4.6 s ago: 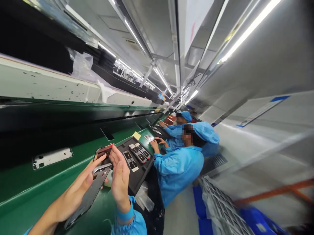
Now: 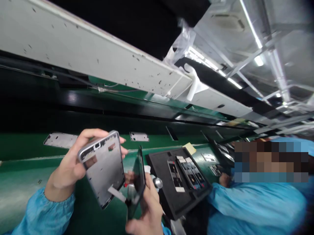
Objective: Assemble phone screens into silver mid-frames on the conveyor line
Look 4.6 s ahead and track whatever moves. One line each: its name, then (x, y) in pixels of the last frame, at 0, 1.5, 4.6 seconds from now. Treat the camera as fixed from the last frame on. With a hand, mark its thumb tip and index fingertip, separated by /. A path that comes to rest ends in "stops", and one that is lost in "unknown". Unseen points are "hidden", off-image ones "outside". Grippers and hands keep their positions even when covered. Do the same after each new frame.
silver phone mid-frame: (104, 168) (119, 154) (184, 224)
phone screen panel: (136, 184) (122, 155) (185, 223)
left hand: (81, 167)/(105, 133) (134, 138)/(132, 129) (201, 201)/(191, 198)
right hand: (115, 222)/(129, 171) (104, 175)/(118, 150) (212, 217)/(161, 183)

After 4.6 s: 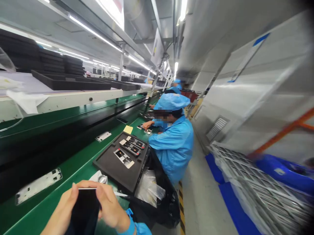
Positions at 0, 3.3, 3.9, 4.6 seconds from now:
silver phone mid-frame: (83, 212) (66, 156) stops
phone screen panel: (84, 211) (66, 156) stops
silver phone mid-frame: (104, 136) hidden outside hidden
phone screen panel: (124, 158) (15, 210) (40, 203) (14, 209)
left hand: (83, 184)/(95, 183) outside/(14, 210) outside/(34, 207) outside
right hand: (97, 187)/(76, 193) (32, 219)/(35, 199) (40, 193)/(42, 198) (63, 206)/(64, 211)

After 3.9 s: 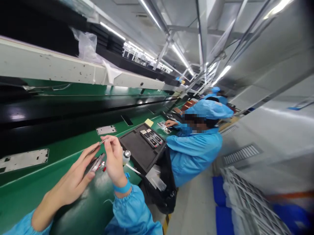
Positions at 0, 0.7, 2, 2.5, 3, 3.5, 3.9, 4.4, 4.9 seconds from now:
silver phone mid-frame: (95, 166) (37, 162) outside outside (24, 166) (53, 167) (36, 165) (71, 177) (55, 163)
phone screen panel: (96, 148) (64, 140) (85, 168) (71, 164) (69, 163) (58, 164) (41, 164) (71, 177) (55, 163)
left hand: (96, 169)/(101, 147) (43, 144)/(80, 137) (29, 140)/(55, 129) (49, 151)/(60, 137) (64, 151)/(66, 142) (74, 154)/(72, 145) (53, 141)/(74, 137) (78, 150)/(94, 151) (35, 135)/(55, 137)
right hand: (110, 139)/(106, 144) (101, 157)/(99, 160) (98, 186)/(94, 165) (86, 187)/(88, 158) (79, 190)/(82, 157) (76, 189)/(80, 158) (77, 172)/(80, 151) (95, 152)/(93, 171) (81, 170)/(70, 185)

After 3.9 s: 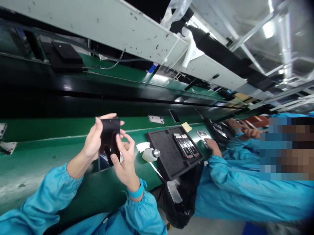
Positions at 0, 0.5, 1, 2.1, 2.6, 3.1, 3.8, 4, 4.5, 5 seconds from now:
silver phone mid-frame: (108, 144) (124, 167) (108, 142) (154, 129) (190, 118) (178, 116) (179, 113) stops
phone screen panel: (109, 142) (124, 167) (108, 142) (154, 129) (190, 118) (178, 116) (179, 113) stops
silver phone mid-frame: (156, 119) (156, 119) (156, 119) (156, 119) (156, 119) (156, 119) (197, 113) (204, 112) (183, 110) (144, 109)
stack of phone screens: (185, 146) (185, 146) (185, 146) (185, 146) (185, 146) (190, 142) (189, 141) (189, 141) hidden hidden
left hand: (103, 116)/(117, 117) (125, 133)/(136, 139) (89, 105)/(102, 112) unknown
right hand: (114, 152)/(119, 132) (141, 142)/(128, 157) (121, 153)/(106, 160) (132, 146)/(129, 160) (186, 144)/(190, 141) (179, 145)/(187, 143) (185, 149)/(192, 145) (183, 150)/(187, 142) unknown

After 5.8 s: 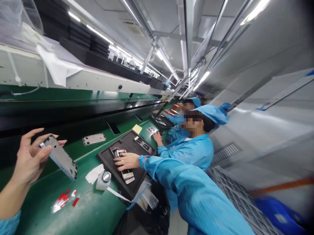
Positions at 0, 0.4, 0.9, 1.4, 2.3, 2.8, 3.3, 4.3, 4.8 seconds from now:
silver phone mid-frame: (60, 157) (44, 155) (54, 167) (69, 225) (25, 234) (15, 200) (33, 213) (27, 200) (21, 190)
phone screen panel: (121, 159) (121, 162) (123, 163) (96, 166) (61, 174) (26, 145) (58, 154) (83, 180) (56, 203)
left hand: (55, 145)/(44, 129) (21, 130)/(31, 128) (36, 143)/(62, 136) (72, 177)/(96, 172) (56, 198)/(78, 176) (4, 157)/(35, 150) (31, 166)/(60, 159) outside/(23, 149) outside/(5, 150)
right hand: (122, 167)/(120, 173) (123, 161)/(124, 157) (125, 157)/(126, 155) (107, 170)/(109, 173) (79, 167)/(79, 174) (62, 200)/(63, 200) (87, 172)/(70, 172) outside/(73, 191) outside/(57, 207)

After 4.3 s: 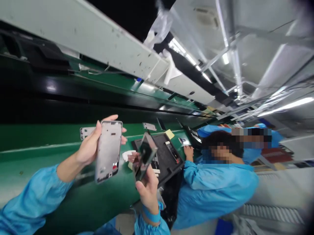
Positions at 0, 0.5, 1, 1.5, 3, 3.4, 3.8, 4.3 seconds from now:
silver phone mid-frame: (109, 150) (106, 143) (113, 158) (121, 170) (114, 148) (110, 149) (115, 173) (107, 153)
phone screen panel: (146, 155) (127, 161) (152, 147) (156, 139) (118, 144) (115, 144) (115, 173) (107, 153)
left hand: (102, 120)/(116, 118) (98, 116)/(109, 115) (105, 163)/(93, 136) (99, 157)/(116, 161) (120, 153)/(120, 123) (119, 147)/(118, 122) (121, 140)/(131, 148) (105, 120)/(112, 125)
right hand: (135, 183)/(135, 159) (127, 188)/(128, 164) (157, 154)/(151, 142) (160, 144)/(149, 137) (111, 170)/(122, 142) (103, 166)/(111, 143) (139, 147)/(126, 167) (124, 159)/(112, 174)

